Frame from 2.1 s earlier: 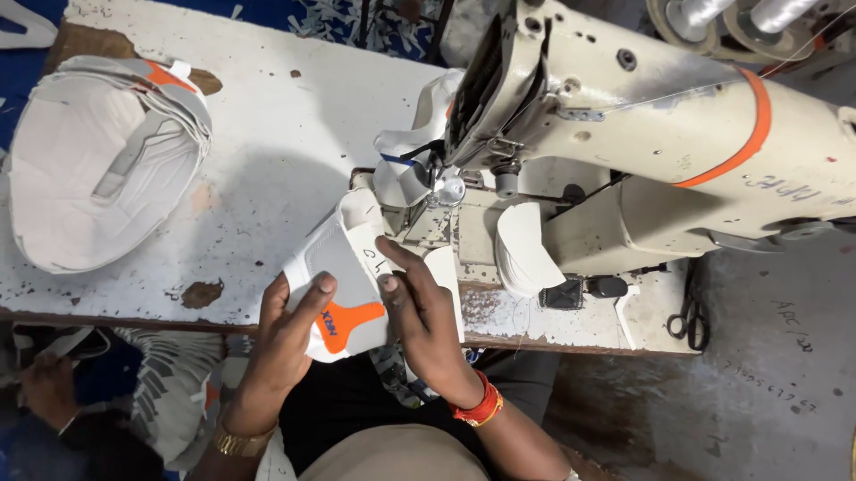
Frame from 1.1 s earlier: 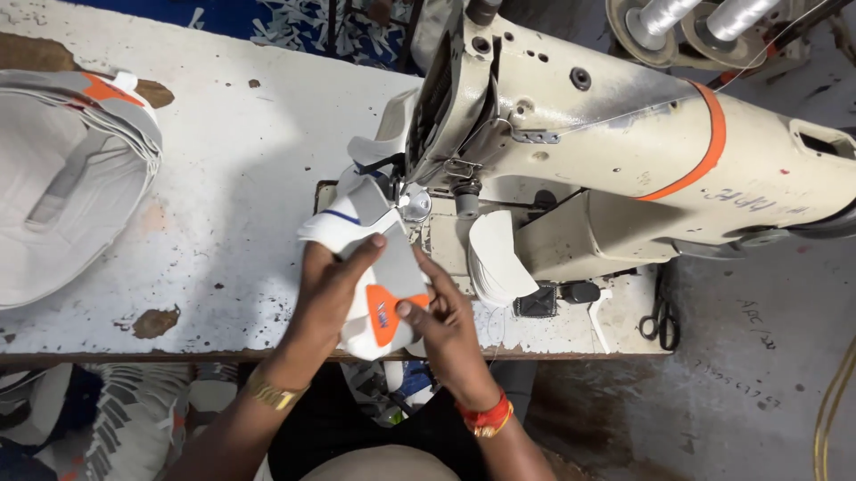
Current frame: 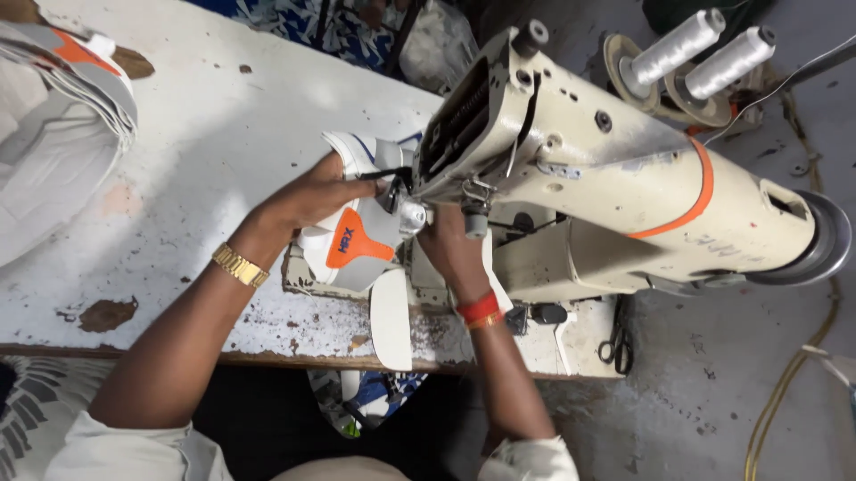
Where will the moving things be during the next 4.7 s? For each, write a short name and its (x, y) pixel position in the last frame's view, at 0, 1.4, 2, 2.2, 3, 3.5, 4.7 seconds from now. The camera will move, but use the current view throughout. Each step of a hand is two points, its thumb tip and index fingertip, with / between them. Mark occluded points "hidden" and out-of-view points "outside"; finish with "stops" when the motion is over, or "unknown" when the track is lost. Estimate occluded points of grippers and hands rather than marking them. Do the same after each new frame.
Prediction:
white shoe upper with grey and orange heel: (399, 151) hidden (433, 197) (442, 210) stops
white shoe upper with grey and orange heel: (350, 220) (360, 215) (338, 203) (337, 213) (345, 229) (347, 173) (338, 168)
white half-moon heel stiffener: (391, 318) (391, 318) (391, 318) (391, 318) (391, 318) (391, 318) (372, 287)
left hand: (382, 187)/(391, 169) (386, 181)/(400, 175) (363, 164)/(377, 149) (369, 180)/(376, 171) (357, 262)/(350, 186) (361, 164)/(348, 106) (311, 282)/(308, 273)
right hand: (420, 222)/(437, 202) (406, 171)/(409, 148) (396, 249)/(418, 226) (358, 271)/(368, 258) (349, 310)/(362, 297) (363, 231)/(377, 209) (372, 316)/(379, 292)

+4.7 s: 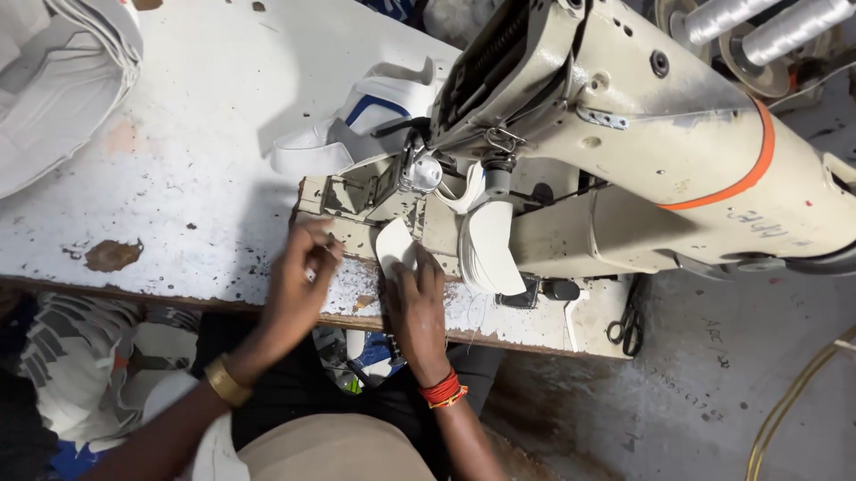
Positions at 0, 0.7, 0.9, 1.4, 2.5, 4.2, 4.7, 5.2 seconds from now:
white shoe upper with grey and orange heel: (56, 83) (56, 83) (56, 83) (56, 83) hidden (21, 191) (72, 235) (260, 250)
white half-moon heel stiffener: (396, 254) (443, 283) (454, 287) (459, 281) (460, 329) (357, 325) (336, 337) (310, 330)
white half-moon heel stiffener: hidden hidden hidden hidden (508, 299) (463, 279) stops
left hand: (332, 244)/(329, 235) (437, 272)/(438, 237) (443, 279)/(443, 233) (448, 295)/(453, 251) (452, 276)/(461, 246) (99, 75)/outside (171, 180)/(146, 176) (213, 315)/(221, 298)
right hand: (393, 284)/(402, 260) (439, 297)/(438, 279) (452, 294)/(449, 279) (438, 314)/(438, 292) (463, 327)/(492, 320) (379, 324)/(382, 312) (336, 324)/(338, 317) (315, 333)/(306, 324)

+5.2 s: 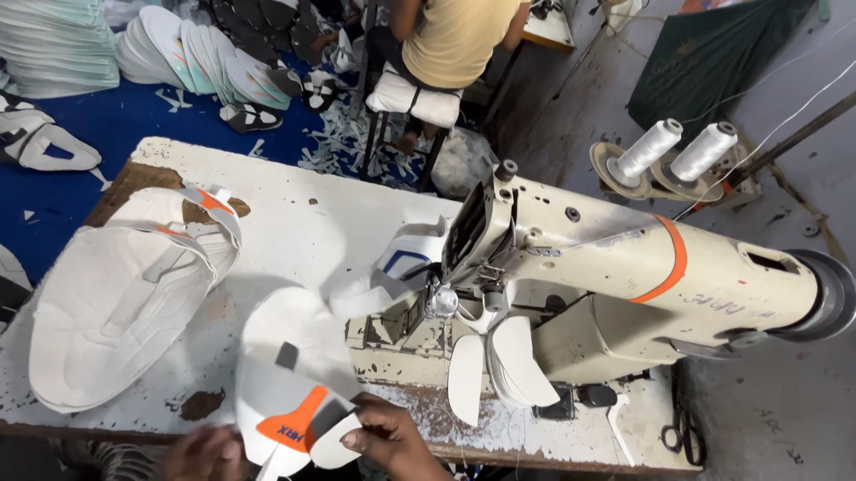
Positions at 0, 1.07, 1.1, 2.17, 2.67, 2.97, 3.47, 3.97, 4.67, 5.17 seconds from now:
white shoe upper with grey and orange heel: (399, 270) (399, 270) (399, 270) (399, 270) (399, 270) (399, 270) (458, 157) hidden hidden hidden
white shoe upper with grey and orange heel: (292, 381) (310, 375) (308, 376) (393, 337) (379, 313) (379, 298) (375, 292) (393, 313) (379, 307) (385, 269)
white half-moon heel stiffener: (337, 444) (333, 352) (330, 353) hidden hidden hidden hidden hidden hidden hidden
left hand: (245, 455)/(253, 437) (294, 386)/(304, 363) (294, 385)/(304, 362) (411, 312)/(409, 296) (402, 286)/(407, 264) (408, 269)/(414, 250) (399, 268)/(404, 255) (393, 327)/(362, 279) (389, 322)/(382, 280) (398, 265)/(390, 230)
right hand: (342, 452)/(333, 443) (356, 376)/(347, 339) (354, 382)/(342, 346) (420, 369)/(430, 324) (393, 343)/(419, 305) (431, 317)/(444, 292) (469, 261)/(464, 251) (409, 385)/(420, 368) (385, 375)/(392, 364) (414, 317)/(418, 314)

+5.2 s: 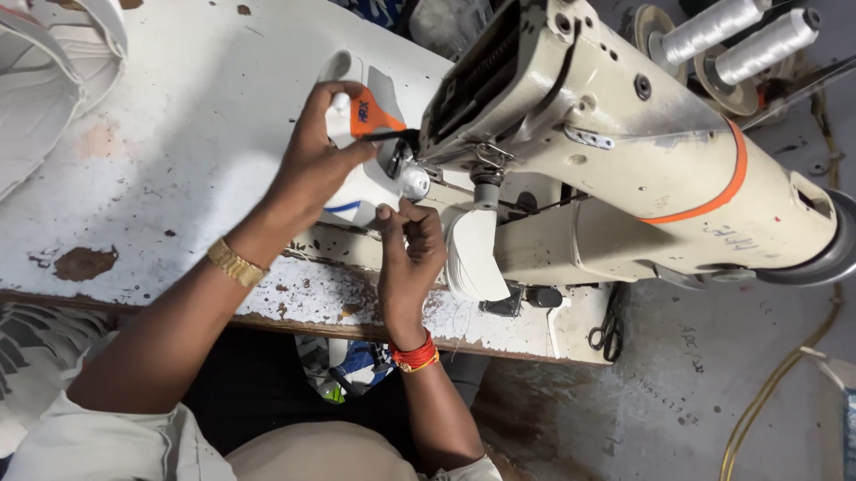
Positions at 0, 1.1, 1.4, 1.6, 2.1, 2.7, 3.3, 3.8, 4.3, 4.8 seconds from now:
white shoe upper with grey and orange heel: (361, 147) (399, 143) (399, 143) (399, 143) (399, 143) (399, 143) (399, 143) (399, 143) (399, 143) hidden
white shoe upper with grey and orange heel: (37, 94) outside outside (250, 215) (290, 256) (319, 275) (330, 281) (384, 242) (352, 212) (349, 199)
white half-moon heel stiffener: hidden (456, 310) (352, 331) (252, 379) (316, 371) (437, 291) hidden hidden hidden hidden
left hand: (377, 145)/(369, 94) outside (123, 95)/(86, 66) (265, 277)/(266, 267) (255, 291)/(259, 259) (300, 277)/(301, 235) (314, 279)/(314, 236) (396, 212)/(394, 189) (380, 176)/(365, 159) (380, 163)/(387, 141)
right hand: (390, 212)/(395, 210) (454, 310)/(456, 296) (406, 313)/(402, 300) (328, 324)/(314, 316) (338, 330)/(332, 332) (363, 283)/(366, 234) (337, 321)/(355, 250) (405, 279)/(419, 222) (365, 252)/(398, 203) (428, 212)/(447, 182)

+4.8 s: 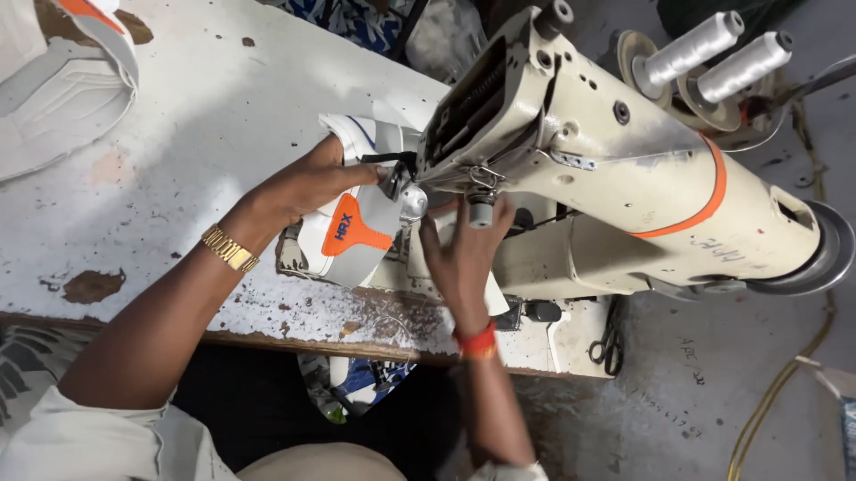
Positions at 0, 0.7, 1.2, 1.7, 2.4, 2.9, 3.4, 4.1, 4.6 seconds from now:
white shoe upper with grey and orange heel: (350, 207) (350, 200) (358, 220) (350, 185) (388, 115) (398, 139) stops
white shoe upper with grey and orange heel: (60, 91) (60, 91) (60, 91) (60, 91) (60, 91) (60, 91) (144, 161) (227, 231) (261, 292)
white half-moon heel stiffener: hidden hidden hidden hidden (479, 248) (477, 253) (476, 256) (266, 361) (327, 355)
left hand: (381, 173)/(387, 152) (362, 209)/(346, 187) (372, 267)/(364, 194) (370, 209)/(361, 150) (410, 123)/(403, 25) (247, 75)/(204, 31) unknown
right hand: (427, 220)/(446, 191) (413, 247)/(410, 237) (366, 313)/(381, 310) (356, 262)/(373, 246) (437, 248)/(443, 234) (476, 274)/(491, 259) (477, 276)/(499, 261) (325, 348)/(309, 337) (347, 346)/(342, 345)

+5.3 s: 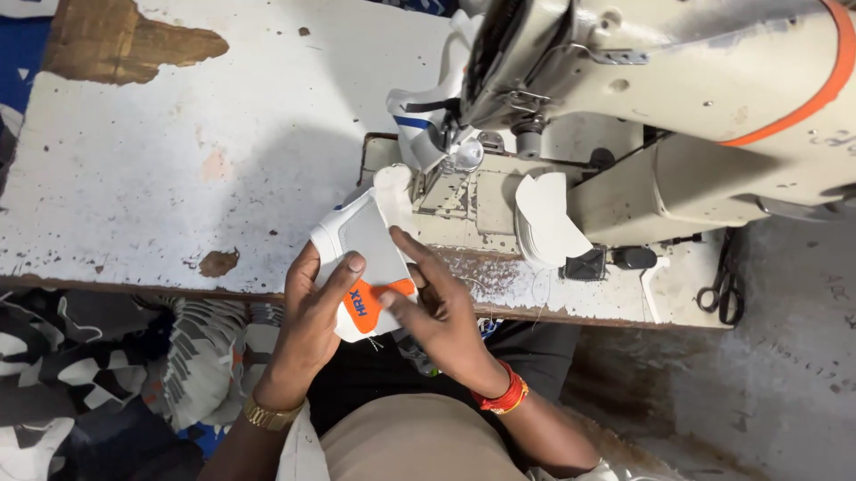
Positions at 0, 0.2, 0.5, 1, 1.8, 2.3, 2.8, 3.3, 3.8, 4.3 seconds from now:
white shoe upper with grey and orange heel: (361, 261) (379, 259) (387, 245) (405, 206) (374, 164) (370, 173) (406, 194) (389, 192) (370, 142) (375, 129)
left hand: (355, 261)/(360, 227) (358, 251)/(364, 219) (388, 213)/(394, 187) (419, 163)/(413, 134) (421, 133)/(428, 106) (389, 155)/(380, 158) (413, 227)/(367, 146) (404, 225)/(390, 169) (406, 158)/(384, 99) (419, 102)/(380, 27)
right hand: (400, 283)/(399, 231) (388, 306)/(404, 233) (411, 304)/(427, 239) (425, 248)/(443, 192) (483, 165)/(499, 138) (489, 184)/(500, 167) (421, 286)/(427, 270) (406, 287)/(420, 260) (418, 220)/(428, 192) (431, 200)/(441, 182)

